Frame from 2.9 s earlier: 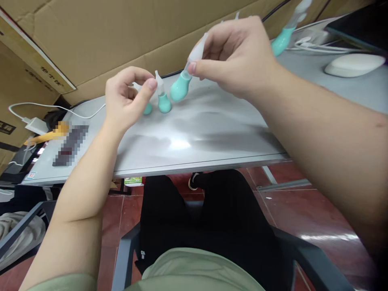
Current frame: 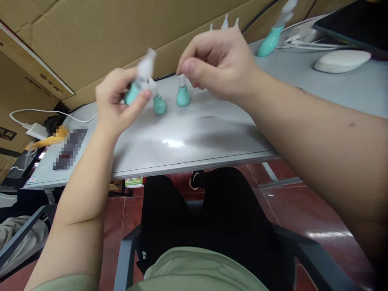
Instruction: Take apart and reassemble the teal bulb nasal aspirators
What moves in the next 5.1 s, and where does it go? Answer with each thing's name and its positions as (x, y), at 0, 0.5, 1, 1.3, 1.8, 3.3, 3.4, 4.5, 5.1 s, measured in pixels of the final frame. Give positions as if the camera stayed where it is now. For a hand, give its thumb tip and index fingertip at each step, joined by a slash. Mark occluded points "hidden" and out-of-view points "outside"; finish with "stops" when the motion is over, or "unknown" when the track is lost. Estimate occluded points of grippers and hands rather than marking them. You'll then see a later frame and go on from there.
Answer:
teal aspirator bulb: (133, 95) (151, 102) (151, 105) (152, 106) (142, 103) hidden (138, 123) stops
clear plastic connector: (140, 82) (166, 96) (166, 99) (168, 102) (176, 101) (172, 105) (171, 104) (139, 105) (122, 95)
white silicone nozzle tip: (146, 65) (180, 86) (181, 89) (182, 91) (186, 94) (177, 89) (179, 88) (144, 97) (144, 133)
left hand: (153, 91)/(142, 80) (167, 104)/(161, 100) (171, 109)/(168, 103) (170, 113)/(167, 110) (156, 112)/(153, 103) (179, 107)/(173, 101) (176, 106)/(170, 99) (147, 104)/(146, 108) (126, 102)/(125, 86)
right hand: (174, 67)/(182, 78) (167, 99)/(163, 93) (169, 102)/(165, 98) (171, 104)/(165, 100) (177, 103)/(175, 95) (157, 110)/(180, 95) (158, 105)/(179, 95) (138, 100)/(148, 99) (142, 137)/(145, 135)

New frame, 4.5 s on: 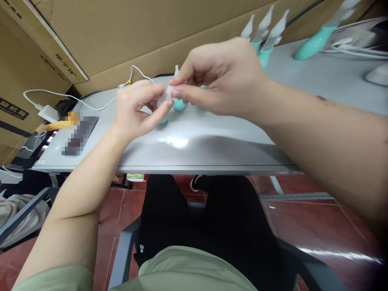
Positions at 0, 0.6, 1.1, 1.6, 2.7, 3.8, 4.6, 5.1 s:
clear plastic connector: (165, 99) (148, 84) (154, 94) (160, 96) (165, 101) stops
white silicone nozzle tip: (178, 89) (168, 129) (167, 136) (168, 139) stops
left hand: (176, 98)/(170, 102) (151, 93)/(150, 75) (162, 103)/(152, 96) (165, 111)/(158, 98) (168, 113)/(160, 103) (167, 114)/(156, 103) (168, 114)/(159, 94) (168, 113)/(160, 94)
right hand: (166, 92)/(177, 93) (162, 134)/(165, 132) (163, 131)/(171, 129) (160, 103)/(173, 101) (162, 104)/(175, 102) (162, 109)/(176, 104) (164, 105)/(175, 103) (163, 107)/(174, 99)

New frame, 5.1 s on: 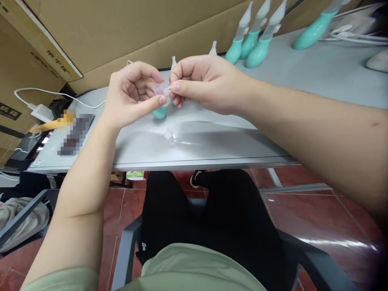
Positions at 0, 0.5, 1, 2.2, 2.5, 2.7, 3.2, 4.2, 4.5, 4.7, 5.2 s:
clear plastic connector: (162, 93) (157, 99) (158, 122) stops
white silicone nozzle tip: (169, 133) (169, 133) (169, 133) (167, 87) (167, 83) (167, 81) (167, 78) (163, 84) (161, 85) (161, 84) (161, 89)
left hand: (167, 104)/(158, 85) (168, 110)/(156, 94) (164, 130)/(159, 121) (168, 86)/(156, 91) (173, 89)/(155, 92) (171, 89)/(162, 80) (175, 83)/(168, 77) (169, 88)/(165, 84) (165, 88)/(161, 90) (163, 88)/(161, 90) (167, 98)/(165, 92)
right hand: (162, 98)/(174, 90) (172, 91)/(180, 87) (179, 120)/(177, 122) (165, 82)/(175, 82) (161, 91)/(178, 83) (162, 89)/(172, 81) (167, 80)/(172, 82) (164, 87)/(166, 88) (155, 94)/(170, 86) (155, 96)/(175, 88) (160, 104)/(177, 85)

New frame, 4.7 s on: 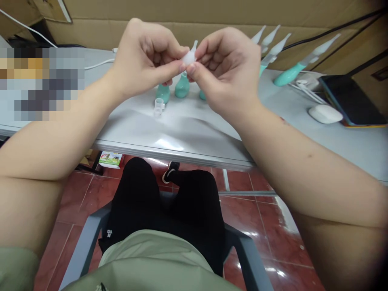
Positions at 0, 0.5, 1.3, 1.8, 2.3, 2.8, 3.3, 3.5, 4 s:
white silicone nozzle tip: (190, 56) (189, 61) (160, 103) (156, 119) stops
teal aspirator bulb: (182, 87) (182, 87) (182, 87) (182, 87) (182, 87) (183, 89) (201, 39) (202, 42) (198, 48)
clear plastic connector: (187, 70) (187, 70) (187, 70) (187, 70) (187, 70) (188, 73) (225, 27) (231, 27) (218, 46)
white silicone nozzle tip: (193, 49) (193, 49) (193, 49) (193, 49) (193, 49) (193, 58) (251, 10) (262, 14) (244, 39)
tiny clear valve piece: hidden hidden (176, 115) (171, 121) stops
left hand: (188, 63)/(183, 65) (195, 73)/(188, 68) (151, 104)/(160, 104) (149, 118)/(154, 116) (191, 59)/(183, 43) (189, 85)/(186, 81) (210, 52)/(228, 23) (216, 53)/(214, 36) (194, 69)/(207, 53)
right hand: (179, 68)/(199, 68) (183, 78)/(201, 66) (178, 120)/(177, 115) (174, 126)/(178, 123) (185, 76)/(209, 85) (208, 48)/(224, 71) (206, 44)/(206, 45) (205, 40)/(211, 39) (216, 38)/(225, 42)

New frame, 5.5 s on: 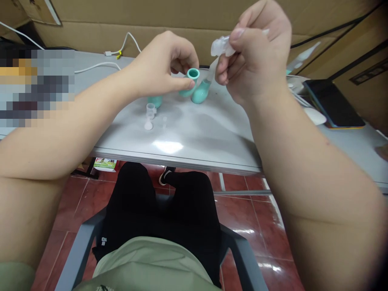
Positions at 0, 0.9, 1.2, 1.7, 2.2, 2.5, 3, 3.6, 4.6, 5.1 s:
teal aspirator bulb: (189, 82) (181, 98) stops
clear plastic connector: (221, 47) (201, 59) (199, 63) (196, 59) (198, 53) (196, 51) (195, 54) (194, 58) (195, 57) (195, 55)
white silicone nozzle tip: (249, 37) (216, 51) (213, 56) (213, 53) (182, 124) stops
left hand: (192, 90)/(194, 79) (215, 74)/(205, 68) (206, 78)/(192, 73) (183, 71)/(188, 65) (196, 64)/(203, 49) (198, 66)/(202, 43) (203, 79)/(197, 50) (206, 79)/(199, 57) (207, 81)/(196, 56) (204, 67)/(198, 57)
right hand: (220, 33)/(240, 32) (205, 52)/(213, 53) (200, 61)/(212, 60) (197, 54)/(214, 57) (180, 132)/(183, 126) (185, 111)/(196, 105) (189, 58)/(204, 61) (187, 66)/(199, 59) (186, 61)/(195, 54) (192, 56)/(195, 58)

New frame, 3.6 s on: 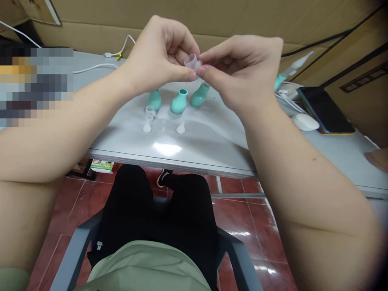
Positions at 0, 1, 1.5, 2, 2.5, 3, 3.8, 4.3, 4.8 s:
clear plastic connector: (192, 63) (193, 62) (194, 60) (191, 69) (193, 72) (193, 69) (195, 71) (195, 76) (196, 76)
left hand: (204, 84)/(197, 62) (205, 86)/(194, 61) (202, 72)/(196, 63) (195, 83)/(194, 70) (188, 90)/(197, 72) (193, 89)/(196, 72) (190, 90)/(197, 74) (189, 91)/(200, 76) (194, 95)/(198, 78)
right hand: (185, 71)/(197, 64) (184, 66)/(193, 59) (190, 61)/(193, 63) (185, 73)/(199, 76) (190, 76)/(200, 78) (194, 76)/(204, 72) (192, 77)/(202, 78) (202, 81)/(208, 81) (208, 82)/(210, 80)

